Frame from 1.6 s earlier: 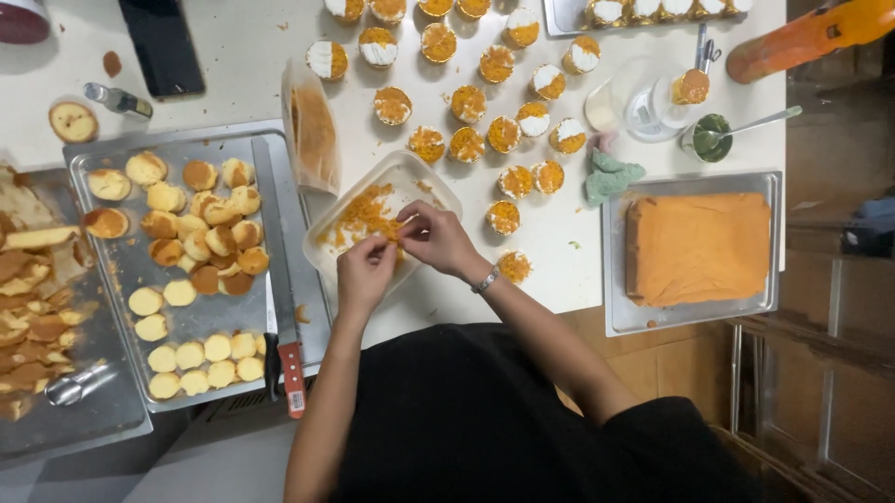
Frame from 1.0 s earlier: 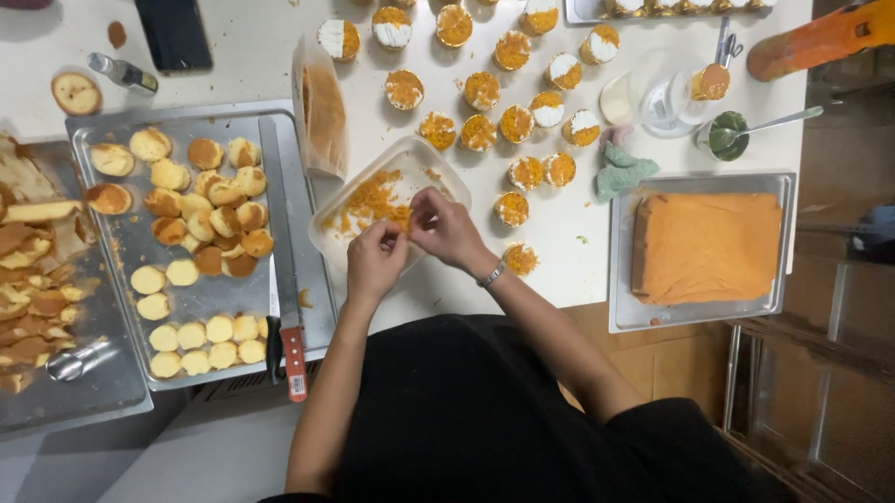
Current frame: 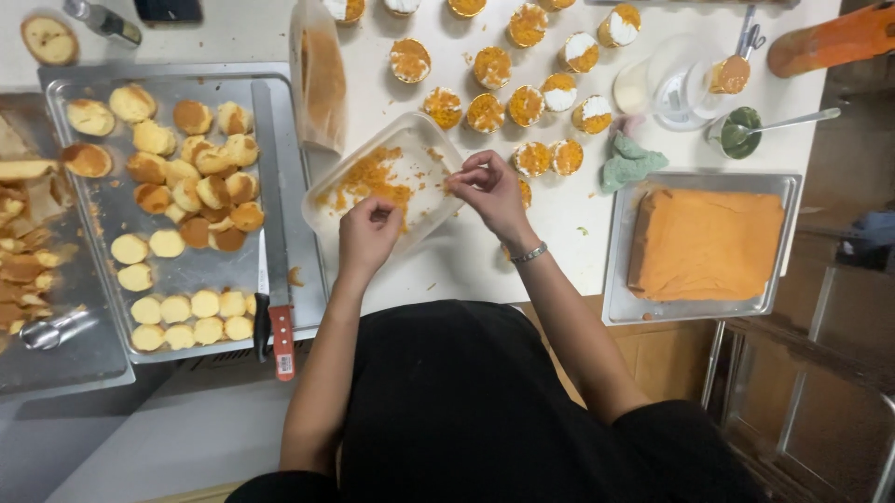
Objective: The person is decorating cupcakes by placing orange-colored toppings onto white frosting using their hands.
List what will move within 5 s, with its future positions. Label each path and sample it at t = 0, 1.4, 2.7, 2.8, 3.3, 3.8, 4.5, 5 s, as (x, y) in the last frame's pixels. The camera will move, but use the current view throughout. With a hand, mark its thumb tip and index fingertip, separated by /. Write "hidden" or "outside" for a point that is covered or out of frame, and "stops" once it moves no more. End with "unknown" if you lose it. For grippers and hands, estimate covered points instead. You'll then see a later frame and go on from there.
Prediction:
clump of orange shredded topping: (399, 214) (386, 207) (416, 199) (397, 194) (391, 198) (406, 196) (425, 191) (410, 198)
left hand: (397, 209)/(395, 209) (391, 206)/(386, 208) (430, 199)/(426, 191) (404, 199)/(400, 191) (390, 207)/(384, 199) (402, 194)/(403, 190) (428, 197)/(429, 186) (417, 194)/(415, 192)
right hand: (455, 184)/(466, 169) (570, 101)/(569, 83) (471, 169)/(481, 150) (524, 132)/(538, 117) (576, 97)/(591, 82) (486, 155)/(489, 139) (451, 182)/(460, 155) (471, 168)/(484, 146)

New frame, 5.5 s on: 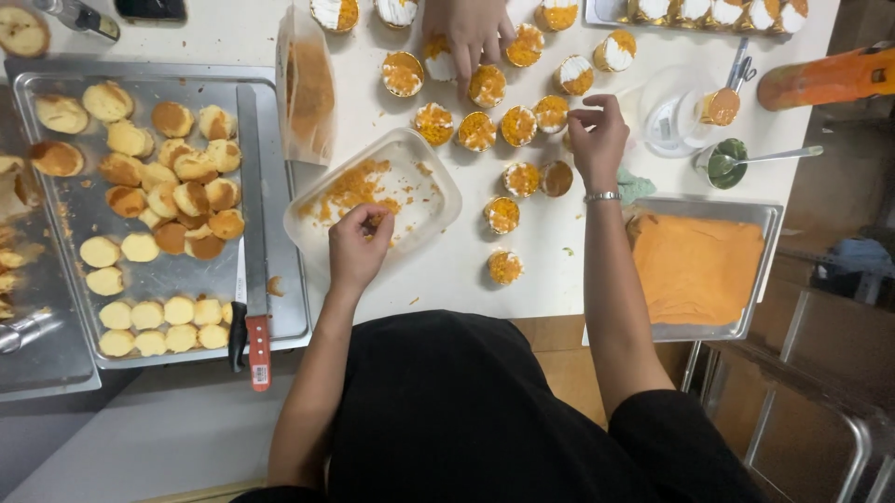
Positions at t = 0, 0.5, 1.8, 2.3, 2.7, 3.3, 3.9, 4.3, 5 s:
right hand: (572, 117)/(587, 104) (528, 142)/(536, 127) (494, 167)/(507, 152) (558, 126)/(575, 110) (565, 122)/(581, 108) (549, 133)/(576, 115) (557, 128)/(573, 110) (560, 122)/(574, 104) (485, 172)/(487, 160)

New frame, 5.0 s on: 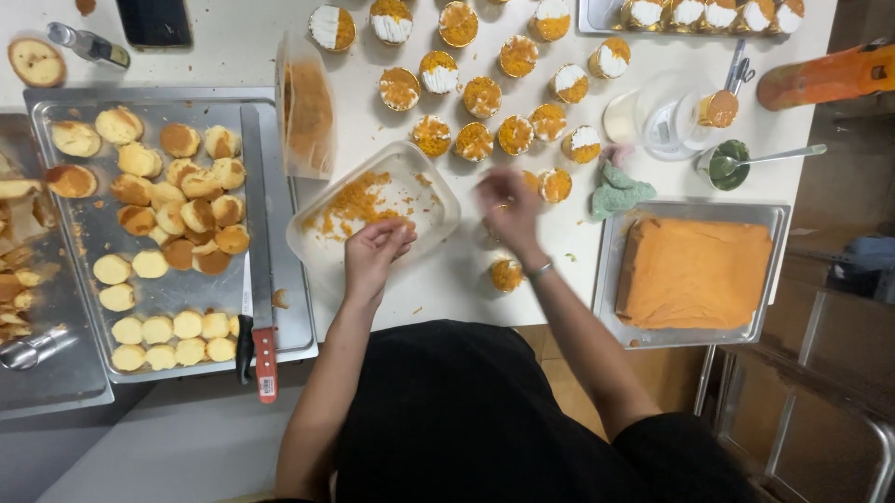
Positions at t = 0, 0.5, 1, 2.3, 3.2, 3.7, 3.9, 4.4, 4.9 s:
right hand: (485, 188)/(486, 176) (439, 218)/(449, 197) (535, 139)/(547, 122) (531, 148)/(533, 136) (438, 219)/(445, 196) (439, 217)/(452, 196) (427, 227)/(440, 205) (429, 222)/(440, 202) (437, 223)/(448, 196)

